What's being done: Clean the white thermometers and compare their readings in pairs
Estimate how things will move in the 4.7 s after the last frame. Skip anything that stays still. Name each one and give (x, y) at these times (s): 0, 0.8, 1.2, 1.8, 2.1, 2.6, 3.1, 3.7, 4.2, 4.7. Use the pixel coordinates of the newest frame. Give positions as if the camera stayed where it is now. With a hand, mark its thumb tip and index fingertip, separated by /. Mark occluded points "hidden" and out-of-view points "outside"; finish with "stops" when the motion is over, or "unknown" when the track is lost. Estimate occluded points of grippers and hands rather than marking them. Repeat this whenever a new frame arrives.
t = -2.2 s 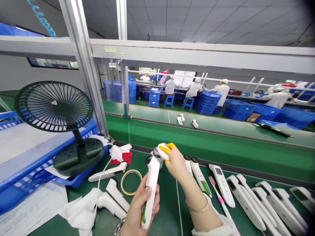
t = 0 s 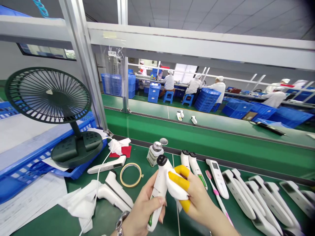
white cleaning wipe: (177, 186) (172, 197) (173, 190) (169, 169) (174, 197) (173, 198) (176, 198) (178, 198) (177, 179) (163, 157)
white infrared thermometer: (159, 190) (158, 188) (158, 188) (157, 188) (159, 190) (160, 192) (161, 192) (162, 194) (158, 191) (150, 183)
left hand: (165, 195)/(163, 171) (170, 198)/(159, 168) (166, 193)/(155, 168) (165, 189)/(157, 170) (167, 194)/(158, 171) (169, 197)/(160, 173) (170, 196)/(162, 174) (169, 197)/(164, 175) (160, 192)/(162, 174) (153, 180)/(152, 173)
right hand: (177, 190)/(165, 181) (177, 207)/(165, 185) (170, 180)/(168, 176) (169, 182)/(163, 173) (172, 179)/(167, 178) (172, 182)/(167, 183) (173, 181)/(169, 183) (176, 178)/(172, 180) (178, 162)/(178, 163) (160, 144)/(158, 144)

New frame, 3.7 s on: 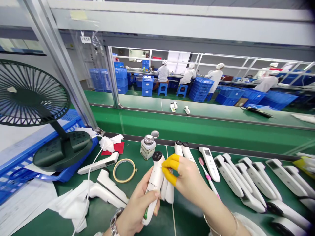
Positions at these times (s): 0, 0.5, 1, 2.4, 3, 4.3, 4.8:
white cleaning wipe: (168, 189) (162, 169) (151, 149) (149, 182) (152, 186) (165, 166) (171, 167)
white infrared thermometer: (154, 186) (148, 184) (140, 177) (144, 180) (146, 183) (148, 187) (144, 186)
left hand: (160, 188)/(156, 167) (150, 185)/(153, 167) (143, 174)/(143, 167) (147, 179)/(148, 164) (149, 183)/(154, 166) (148, 189)/(155, 179) (145, 187)/(147, 186)
right hand: (166, 169)/(162, 172) (166, 154)/(167, 155) (151, 138)/(149, 137) (155, 168)/(148, 166) (157, 170)/(153, 169) (172, 158)/(167, 157) (180, 158)/(174, 152)

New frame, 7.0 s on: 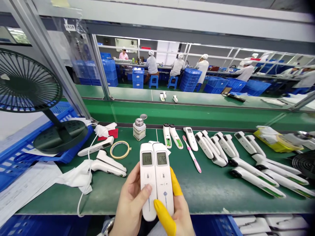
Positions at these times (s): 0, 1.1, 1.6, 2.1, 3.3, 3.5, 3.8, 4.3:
white infrared thermometer: (148, 181) (145, 175) (143, 176) (144, 174) (143, 175) stops
white infrared thermometer: (164, 180) (155, 178) (157, 178) (157, 178) (155, 177) stops
left hand: (149, 179)/(142, 161) (146, 179)/(142, 162) (146, 175)/(140, 158) stops
right hand: (158, 199)/(165, 171) (158, 199)/(161, 176) (157, 186)/(160, 167) (159, 184)/(161, 167) (153, 189)/(162, 166) (153, 189)/(162, 166) (151, 191)/(162, 167) (149, 192)/(160, 170)

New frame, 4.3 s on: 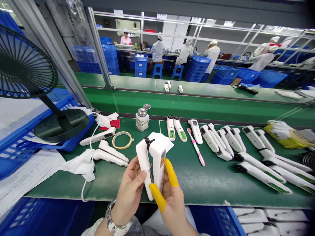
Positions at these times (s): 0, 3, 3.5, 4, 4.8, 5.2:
white infrared thermometer: (145, 168) outside hidden hidden hidden hidden
white infrared thermometer: (158, 168) outside hidden hidden hidden hidden
white infrared thermometer: (258, 167) (258, 167) (254, 171) (158, 181) (149, 196) (150, 201)
white infrared thermometer: (262, 178) (262, 178) (249, 178) (191, 195) (167, 195) (167, 196)
right hand: (152, 184)/(164, 162) outside (253, 186)/(255, 184) (190, 192)/(179, 178) (169, 203)/(172, 174) (176, 202)/(175, 176)

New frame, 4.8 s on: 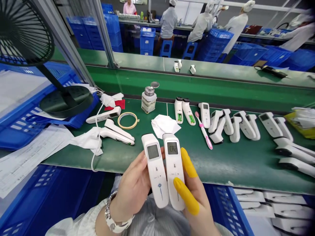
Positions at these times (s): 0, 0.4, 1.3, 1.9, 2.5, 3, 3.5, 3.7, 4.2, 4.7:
white cleaning wipe: (165, 125) (165, 125) (165, 125) (165, 125) (165, 125) (163, 128) (156, 176) (155, 177) (157, 178) (156, 182)
white infrared thermometer: (156, 170) (156, 175) (156, 173) (156, 176) (151, 170) (143, 173) (146, 172) (146, 173) (147, 175) (146, 176)
white infrared thermometer: (174, 171) (173, 172) (173, 170) (172, 171) (163, 170) (156, 170) (154, 156) (156, 155) (157, 156) (157, 158)
left hand: (146, 155)/(156, 145) (150, 157)/(159, 148) (161, 164)/(156, 144) (148, 154)/(159, 151) (145, 152)/(162, 149) (135, 149)/(154, 149) (139, 146)/(155, 148) (140, 147)/(156, 151) (141, 149)/(159, 153) (141, 150)/(160, 154)
right hand: (177, 177)/(181, 152) (183, 177)/(183, 155) (187, 180)/(184, 154) (187, 178)/(183, 155) unknown

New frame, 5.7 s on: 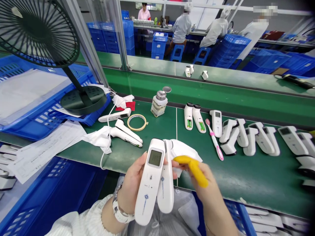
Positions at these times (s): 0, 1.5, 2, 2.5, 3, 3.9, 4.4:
white infrared thermometer: (150, 182) (155, 172) (154, 172) (157, 174) (159, 175) (153, 169) (157, 173)
white infrared thermometer: (166, 180) (165, 178) (164, 177) (168, 181) (170, 180) (168, 172) (172, 174)
left hand: (149, 153)/(169, 162) (166, 169)/(162, 152) (159, 161)/(161, 151) (162, 165)/(162, 151) (161, 165)/(162, 151) (161, 161)/(159, 149) (162, 165)/(162, 153)
right hand: (185, 164)/(178, 162) (175, 160)/(168, 150) (175, 157)/(168, 149) (177, 159)/(169, 151) (174, 165)/(170, 159) (171, 158)/(172, 144) (172, 156)/(171, 143)

